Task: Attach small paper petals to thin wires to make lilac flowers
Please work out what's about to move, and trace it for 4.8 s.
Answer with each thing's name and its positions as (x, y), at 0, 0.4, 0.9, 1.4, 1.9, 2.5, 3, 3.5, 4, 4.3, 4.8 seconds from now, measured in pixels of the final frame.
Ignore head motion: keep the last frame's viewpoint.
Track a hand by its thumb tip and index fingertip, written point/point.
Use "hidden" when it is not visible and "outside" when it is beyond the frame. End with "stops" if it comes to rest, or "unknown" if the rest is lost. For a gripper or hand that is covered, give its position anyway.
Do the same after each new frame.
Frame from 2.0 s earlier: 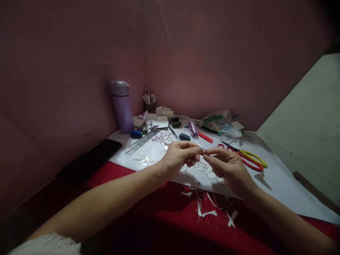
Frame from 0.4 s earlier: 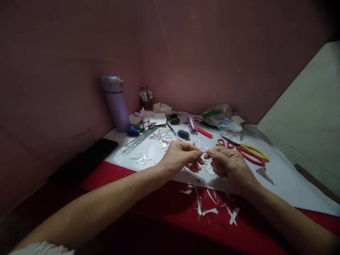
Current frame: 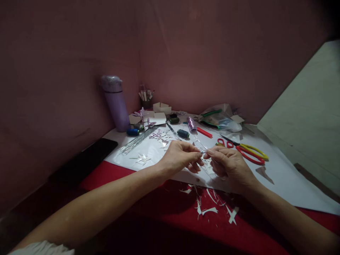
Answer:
thin wire with small paper petal: (204, 152) (200, 153) (198, 153) (205, 153) (211, 156) (208, 152) (207, 149) (203, 149) (204, 151) stops
left hand: (208, 155)/(205, 158) (204, 151)/(201, 155) (202, 150)/(200, 154) (206, 152)/(205, 155) (213, 159)/(212, 161) (208, 153)/(207, 154) (207, 151)/(206, 153) (206, 150)/(204, 152) (208, 152)/(204, 155) stops
right hand: (207, 149)/(207, 159) (203, 152)/(203, 157) (204, 163)/(196, 159) (205, 160)/(198, 162) (207, 159)/(201, 154) (202, 159)/(198, 156) (211, 150)/(197, 145) (204, 156)/(200, 153) (206, 152)/(206, 155) stops

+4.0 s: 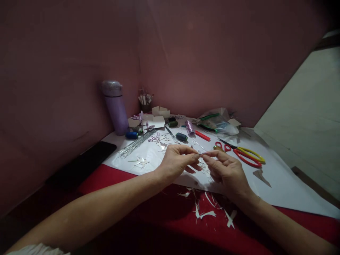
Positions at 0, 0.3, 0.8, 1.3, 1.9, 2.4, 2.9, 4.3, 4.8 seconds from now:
left hand: (205, 155)/(202, 158) (205, 156)/(202, 160) (203, 155)/(203, 160) (204, 161)/(204, 159) (202, 158)/(203, 153) (202, 155)/(200, 157) (204, 156)/(199, 161) (197, 154)/(197, 157) (198, 156)/(199, 157)
right hand: (204, 155)/(204, 158) (204, 154)/(204, 157) (205, 154)/(204, 156) (205, 153)/(206, 156) (206, 154)/(207, 156) (205, 154)/(205, 157) (204, 157)/(203, 157) (212, 161)/(212, 163) (213, 164)/(214, 167)

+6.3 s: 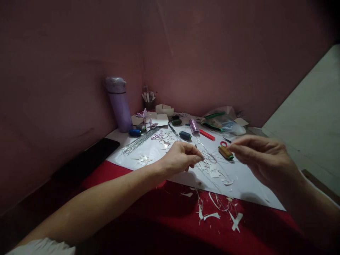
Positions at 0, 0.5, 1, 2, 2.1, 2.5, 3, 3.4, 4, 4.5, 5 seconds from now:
thin wire with small paper petal: (204, 159) (201, 149) (210, 158) (209, 154) (212, 155) (211, 156) (207, 155) (208, 156) (207, 160) (206, 159) (208, 156)
left hand: (205, 159)/(205, 160) (201, 149)/(199, 150) (210, 158)/(207, 160) (209, 154)/(209, 154) (209, 155)/(209, 155) (209, 155)/(208, 157) (208, 156)/(208, 157) (210, 158)/(208, 159) (211, 161)/(204, 162) (200, 142)/(203, 150) (209, 164)/(210, 157)
right hand: (228, 150)/(228, 151) (216, 172)/(219, 176) (210, 169)/(215, 174) (205, 158)/(201, 153) (206, 158)/(204, 153) (208, 160)/(210, 158) (207, 157)/(209, 158) (208, 158)/(209, 159) (207, 162)/(207, 162) (212, 160)/(211, 161) (215, 156)/(216, 159)

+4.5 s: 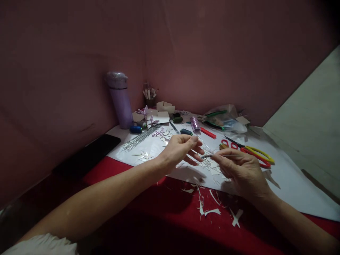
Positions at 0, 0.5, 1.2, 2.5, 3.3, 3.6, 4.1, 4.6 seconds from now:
thin wire with small paper petal: (207, 156) (210, 153) (213, 154) (213, 152) (214, 160) (208, 160) stops
left hand: (202, 138)/(205, 147) (211, 160)/(212, 154) (211, 156)/(208, 158) (205, 159)/(212, 158) (220, 166)/(216, 165) (211, 159)/(207, 162) (212, 156)/(215, 154) (210, 162)/(210, 166)
right hand: (213, 157)/(213, 158) (217, 153)/(218, 156) (214, 158)/(213, 157) (219, 151)/(220, 154) (211, 164)/(211, 165) (210, 164)/(208, 168) (213, 162)/(213, 165) (213, 161)/(211, 164)

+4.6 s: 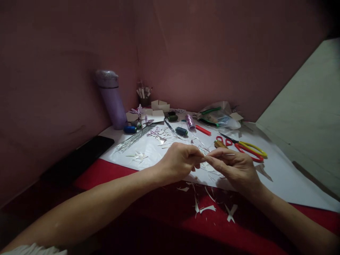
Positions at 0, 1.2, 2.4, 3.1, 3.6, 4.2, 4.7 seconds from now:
thin wire with small paper petal: (205, 158) (203, 156) (201, 160) (202, 166) (202, 167) (202, 158) (202, 159)
right hand: (207, 159)/(206, 162) (206, 156)/(206, 161) (207, 166)/(205, 164) (207, 172)/(210, 178) (207, 174)/(210, 181) (207, 158)/(203, 160) (210, 162)/(202, 162)

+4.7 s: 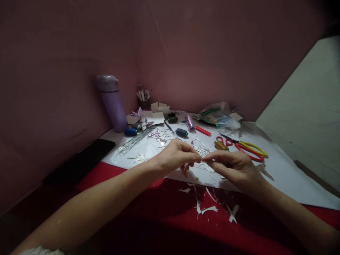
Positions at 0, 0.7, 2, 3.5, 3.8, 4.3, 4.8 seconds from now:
thin wire with small paper petal: (202, 159) (200, 161) (203, 160) (210, 167) (208, 160) (213, 169) (204, 164)
left hand: (203, 160)/(202, 163) (199, 159)/(198, 163) (203, 163)/(203, 166) (210, 166)/(208, 169) (208, 158)/(206, 161) (213, 168)/(210, 170) (204, 166)/(205, 169)
right hand: (210, 163)/(202, 162) (210, 165)/(205, 165) (212, 161)/(205, 158) (212, 152)/(212, 156) (210, 163)/(209, 165) (213, 155)/(212, 156) (217, 166)/(217, 174)

